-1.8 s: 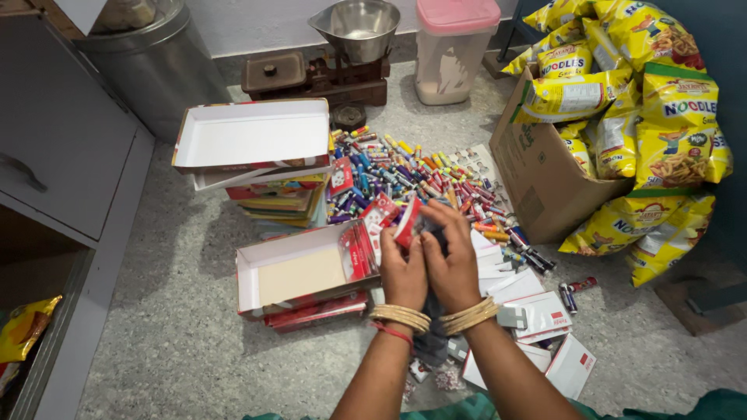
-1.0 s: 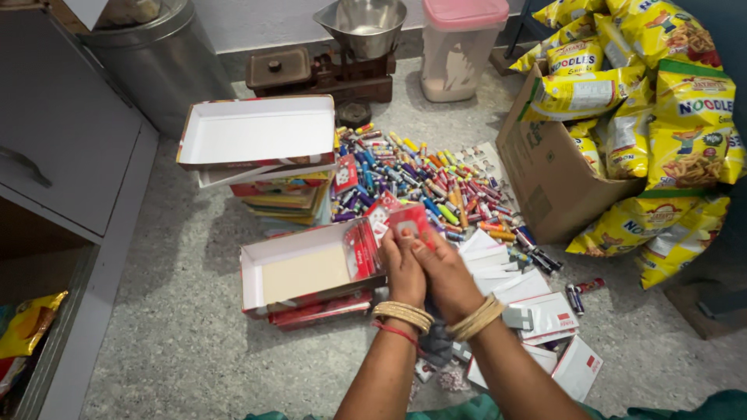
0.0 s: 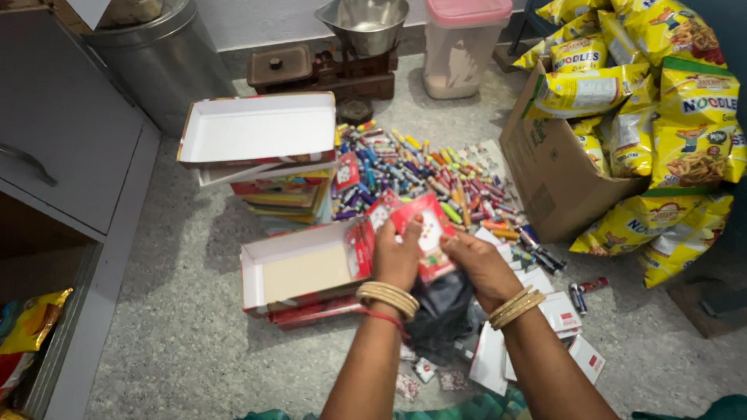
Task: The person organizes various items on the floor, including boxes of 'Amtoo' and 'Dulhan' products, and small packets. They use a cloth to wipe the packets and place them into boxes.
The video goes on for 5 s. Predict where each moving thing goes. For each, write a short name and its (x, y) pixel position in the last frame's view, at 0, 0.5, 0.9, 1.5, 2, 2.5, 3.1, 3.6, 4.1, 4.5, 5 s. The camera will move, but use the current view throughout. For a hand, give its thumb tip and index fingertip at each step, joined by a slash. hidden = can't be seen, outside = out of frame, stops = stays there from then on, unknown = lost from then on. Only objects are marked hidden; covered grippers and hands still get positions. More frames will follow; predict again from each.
red bindi packet: (425, 234) (401, 233) (411, 212) (361, 223) (352, 238) (354, 242) (357, 244) stops
dark grey cloth: (444, 313) (438, 316) (445, 301) (416, 312) (441, 290) stops
white floral bindi packet: hidden hidden hidden hidden hidden hidden hidden (498, 258) (498, 258) (498, 249) (470, 220)
left hand: (418, 219)/(411, 228) (374, 231)/(383, 227) (415, 231)/(418, 233) (347, 231)/(346, 221) (351, 246)/(341, 233) (355, 248)/(343, 229) (361, 253)/(345, 228) (446, 248)/(447, 231) (472, 257)/(469, 246) (482, 261)/(469, 244) (464, 253)/(444, 232)
right hand: (446, 239)/(434, 239) (418, 260)/(408, 254) (433, 232)/(427, 231) (392, 249)/(391, 258) (361, 257)/(372, 267) (358, 268)/(370, 272) (371, 277)/(384, 265) (455, 248)/(457, 240) (487, 277)/(511, 267) (481, 270)/(497, 261) (477, 227)/(464, 225)

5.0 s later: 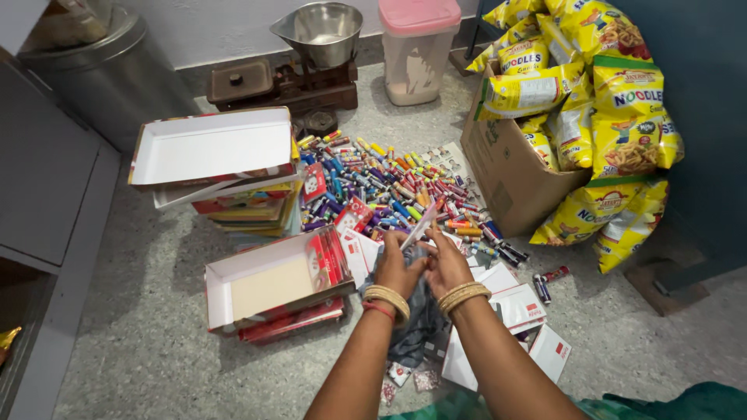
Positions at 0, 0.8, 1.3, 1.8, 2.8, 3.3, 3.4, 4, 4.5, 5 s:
dark grey cloth: (411, 315) (411, 315) (411, 315) (411, 315) (394, 241) (419, 174) (415, 197) (387, 209) (412, 217) (380, 210)
white floral bindi packet: (420, 228) (442, 265) (490, 310) (433, 280) (375, 99) (383, 28) (386, 73) (326, 131) (382, 208) (348, 213)
white packet with red logo: (549, 354) (549, 354) (555, 358) (464, 264) (436, 239) hidden hidden hidden hidden hidden
white packet with red logo: (519, 306) (519, 306) (520, 304) (454, 254) hidden hidden hidden hidden hidden hidden
white packet: (459, 363) (459, 363) (459, 363) (440, 342) (427, 343) stops
left hand: (424, 258)/(403, 239) (437, 281)/(418, 267) (475, 327)/(463, 310) (430, 296)/(413, 285) (384, 129)/(358, 125) (396, 66)/(363, 64) (396, 108)/(364, 103) (327, 147)/(320, 151) (393, 217)/(392, 210) (357, 195)/(348, 170)
right hand: (437, 231)/(426, 230) (440, 261)/(441, 263) (503, 317)/(531, 305) (445, 275)/(467, 264) (426, 271)/(430, 249) (430, 223)/(441, 207) (422, 211)/(432, 174) (401, 163)/(384, 154) (404, 177)/(410, 179) (377, 206)/(359, 201)

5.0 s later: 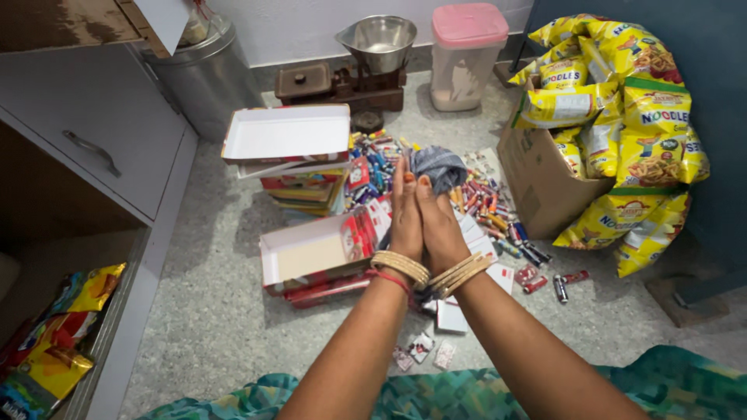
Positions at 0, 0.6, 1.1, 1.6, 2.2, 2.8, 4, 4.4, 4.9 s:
dark grey cloth: (438, 177) (432, 205) (450, 224) (457, 213) (439, 243) (438, 243) (428, 206) (431, 210) (412, 226)
white floral bindi packet: (410, 181) (404, 190) (438, 204) (436, 187) (421, 209) (417, 209) (416, 217) (418, 202) (396, 200)
left hand: (409, 177)/(402, 156) (389, 185)/(398, 187) (428, 195)/(425, 213) (416, 187)/(421, 184) (401, 185)/(394, 182) (397, 190)/(401, 190) (400, 200)/(409, 192) (422, 198)/(417, 187) (392, 205)/(398, 199)
right hand: (426, 187)/(410, 182) (437, 186)/(426, 177) (477, 160)/(451, 167) (478, 166)/(477, 165) (443, 197)/(438, 196) (431, 211)/(433, 205) (431, 201)/(404, 201) (428, 200)/(407, 215) (405, 222)/(397, 216)

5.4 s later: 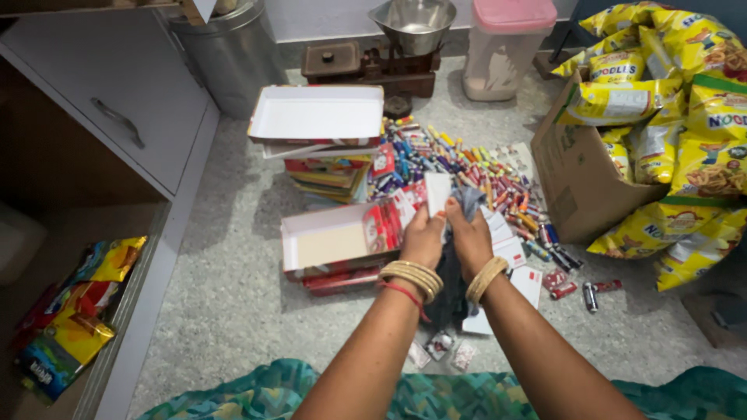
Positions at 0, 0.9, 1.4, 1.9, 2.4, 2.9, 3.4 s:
dark grey cloth: (453, 257) (412, 277) (410, 276) (402, 280) (396, 280) (411, 284) (407, 293)
white floral bindi packet: (438, 196) (368, 216) (384, 208) (380, 224) (373, 220) (370, 228) (370, 229)
left hand: (441, 215)/(444, 204) (365, 217)/(366, 218) (351, 201)/(370, 216) (378, 231)/(377, 218) (384, 242)/(375, 211) (379, 248)/(357, 230) (385, 246)/(357, 235)
right hand: (452, 202)/(447, 202) (392, 242)/(393, 228) (408, 230)/(413, 211) (415, 240)/(407, 215) (385, 241)/(377, 213) (411, 236)/(417, 215) (402, 253)/(405, 234)

